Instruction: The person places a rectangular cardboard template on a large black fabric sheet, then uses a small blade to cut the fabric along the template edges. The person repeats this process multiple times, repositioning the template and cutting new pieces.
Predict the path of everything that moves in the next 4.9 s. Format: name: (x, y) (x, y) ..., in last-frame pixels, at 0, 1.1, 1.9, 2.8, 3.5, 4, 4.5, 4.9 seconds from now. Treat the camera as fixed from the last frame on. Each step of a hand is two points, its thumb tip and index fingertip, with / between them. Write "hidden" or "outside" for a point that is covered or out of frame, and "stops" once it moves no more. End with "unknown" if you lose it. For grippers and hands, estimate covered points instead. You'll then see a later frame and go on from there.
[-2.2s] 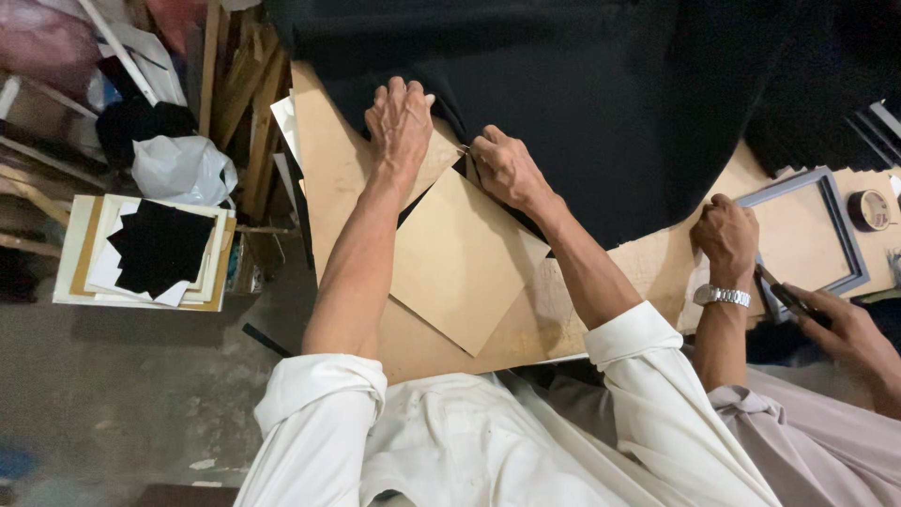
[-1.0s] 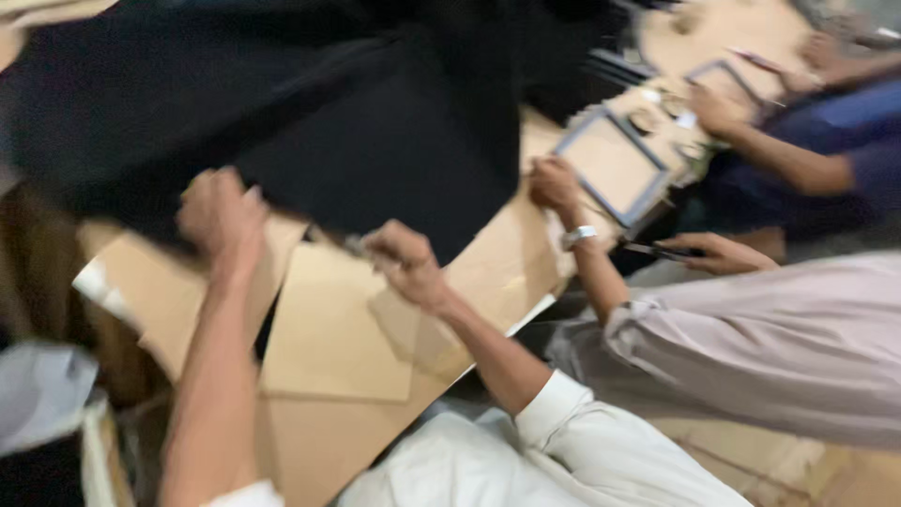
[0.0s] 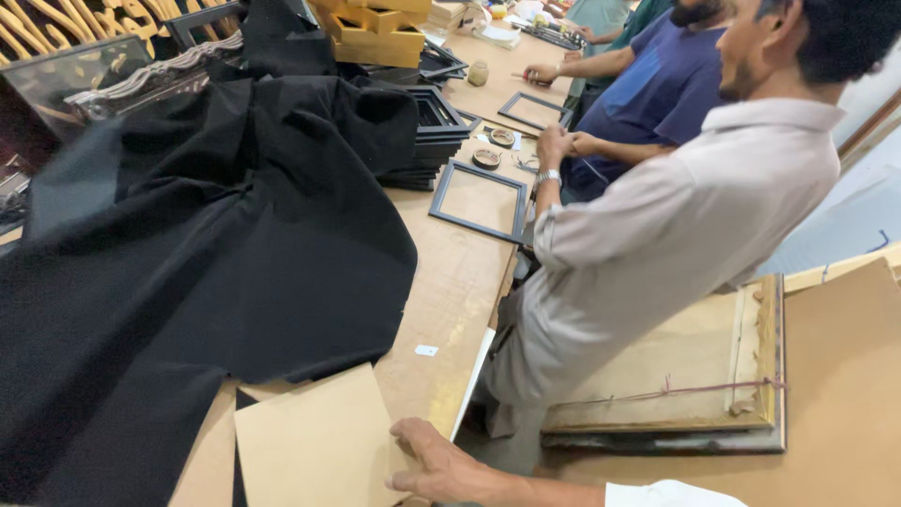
tan cardboard template: (318, 444) (417, 410) (366, 444) (347, 482) stops
large black fabric sheet: (218, 246) (218, 246) (218, 246) (218, 246) (218, 246) (218, 246) (267, 318) (225, 287)
cut black fabric piece: hidden (304, 476) outside (320, 395) hidden hidden hidden hidden
left hand: (266, 462)/(240, 453) (279, 413)/(230, 432) (183, 470)/(138, 465) (233, 411)/(153, 408) (182, 492)/outside outside (137, 483)/(109, 500) outside
right hand: (395, 483)/(396, 434) (445, 380)/(430, 357) (391, 408)/(379, 398) (323, 350)/(322, 337) unknown

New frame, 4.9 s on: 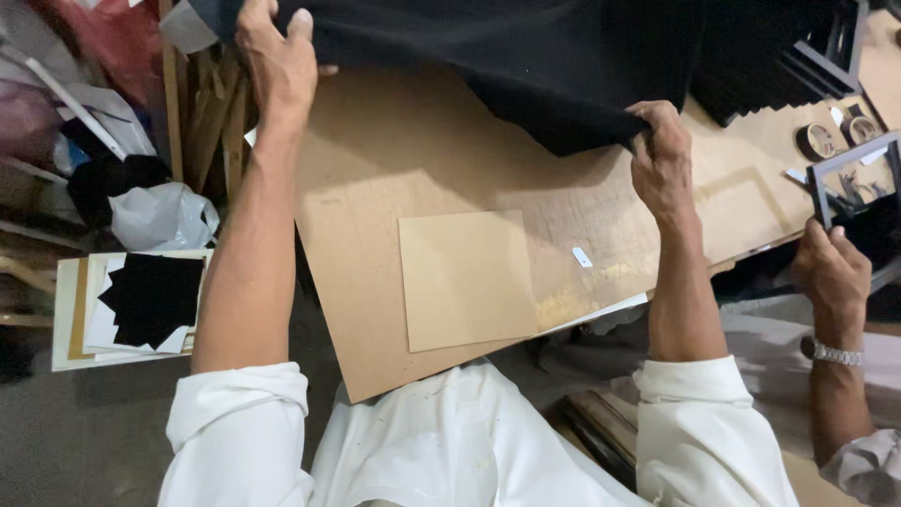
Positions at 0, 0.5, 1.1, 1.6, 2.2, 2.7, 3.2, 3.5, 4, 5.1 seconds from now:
tan cardboard template: (467, 279) (467, 279) (467, 279) (467, 279) (467, 279) (473, 303) (611, 319) (509, 237) (400, 197) (398, 200)
large black fabric sheet: (507, 49) (483, 105) (502, 114) (515, 92) (463, 115) stops
left hand: (301, 16)/(282, 15) (165, 90)/(133, 85) (310, 93)/(298, 77) (362, 17)/(347, 11) (310, 156)/(292, 145) (453, 345)/(424, 313) (544, 362)/(521, 329) (452, 297)/(420, 267) (325, 220)/(302, 210) (329, 236)/(322, 239)
right hand: (638, 134)/(637, 123) (434, 298)/(423, 281) (617, 188)/(645, 178) (637, 191)/(644, 197) (640, 214)/(659, 201) (518, 314)/(536, 278) (672, 340)/(687, 318) (567, 253)/(579, 233) (458, 201)/(459, 180) (456, 207)/(459, 195)

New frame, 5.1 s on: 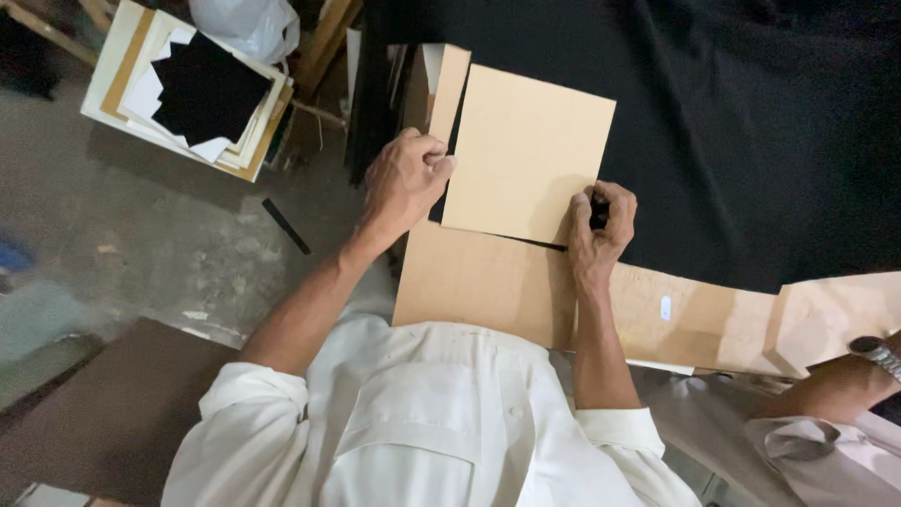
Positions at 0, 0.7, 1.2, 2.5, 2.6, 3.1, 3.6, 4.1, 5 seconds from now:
small metal blade: (666, 307) (666, 307) (666, 307) (666, 307) (666, 307) (666, 307) (666, 307) (666, 307) (685, 322)
left hand: (448, 158)/(438, 156) (453, 153)/(433, 166) (453, 158)/(435, 167) (448, 159)/(435, 165) (450, 160)/(444, 157) (442, 166)/(439, 155) (445, 164)/(440, 155) (446, 162)/(440, 151) (529, 232)/(530, 198)
right hand: (582, 197)/(595, 189) (587, 193)/(596, 184) (586, 194)/(593, 186) (588, 195)/(592, 189) (589, 197)/(592, 189) (583, 199)/(588, 193) (584, 195)/(588, 187) (586, 194)/(590, 187) (652, 324)/(665, 312)

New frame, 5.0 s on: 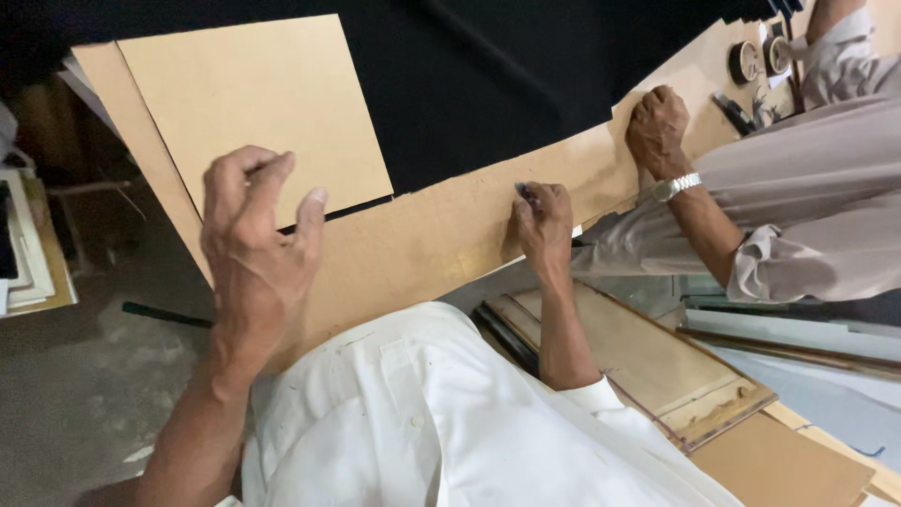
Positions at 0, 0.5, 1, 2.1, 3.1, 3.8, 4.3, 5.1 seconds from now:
small metal blade: (525, 193) (519, 185) (518, 185) (517, 150) (105, 3) (94, 18) (100, 25) (282, 7)
left hand: (314, 198)/(283, 161) (339, 188)/(303, 148) (350, 211)/(319, 173) (330, 120)/(245, 66) (345, 114)/(179, 46) (343, 114)/(200, 60) (345, 116)/(198, 59) (352, 119)/(207, 66)
right hand: (523, 204)/(529, 186) (519, 188)/(528, 184) (519, 190)/(522, 176) (515, 164)/(519, 153) outside (125, 11)/(104, 7) (135, 18)/(126, 19) (313, 2)/(309, 4)

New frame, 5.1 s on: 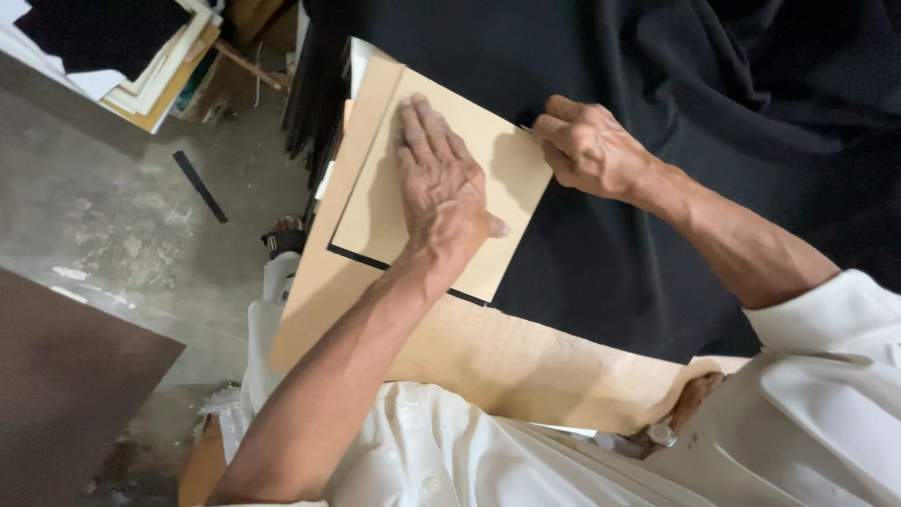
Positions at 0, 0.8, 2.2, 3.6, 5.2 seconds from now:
tan cardboard template: (441, 186) (505, 261) (457, 250) outside outside
small metal blade: (527, 130) (592, 167) (503, 279) hidden hidden
left hand: (504, 234)/(438, 121) (494, 241)/(526, 163) (447, 289)/(517, 173) (347, 241)/(337, 223) outside
right hand: (549, 140)/(546, 140) (585, 168)/(587, 164) (493, 290)/(498, 297) (513, 365)/(533, 344) (709, 411)/(713, 384)

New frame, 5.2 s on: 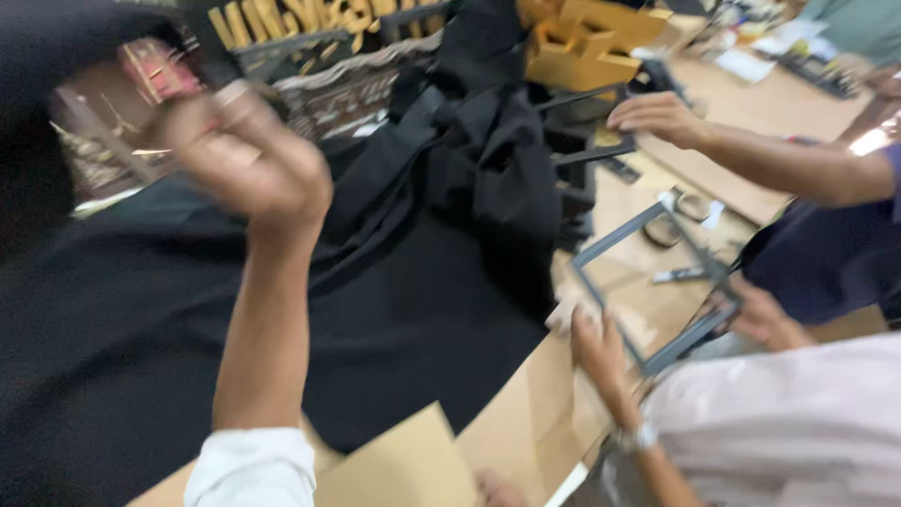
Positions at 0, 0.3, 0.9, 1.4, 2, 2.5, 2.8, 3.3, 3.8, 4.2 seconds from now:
tan cardboard template: (401, 472) (433, 403) outside outside outside outside outside outside outside outside
large black fabric sheet: (352, 289) (352, 289) (352, 289) (274, 329) (266, 371) (190, 407) (183, 437) (237, 500) stops
cut black fabric piece: (39, 99) (486, 58) hidden hidden hidden hidden hidden hidden hidden hidden
left hand: (235, 101)/(224, 103) (477, 134)/(484, 99) (197, 301)/(182, 286) outside outside outside unknown
right hand: (584, 342)/(561, 329) (601, 359)/(582, 347) (481, 500)/(479, 477) outside outside/(405, 506) (397, 492)/(380, 478) outside outside outside outside

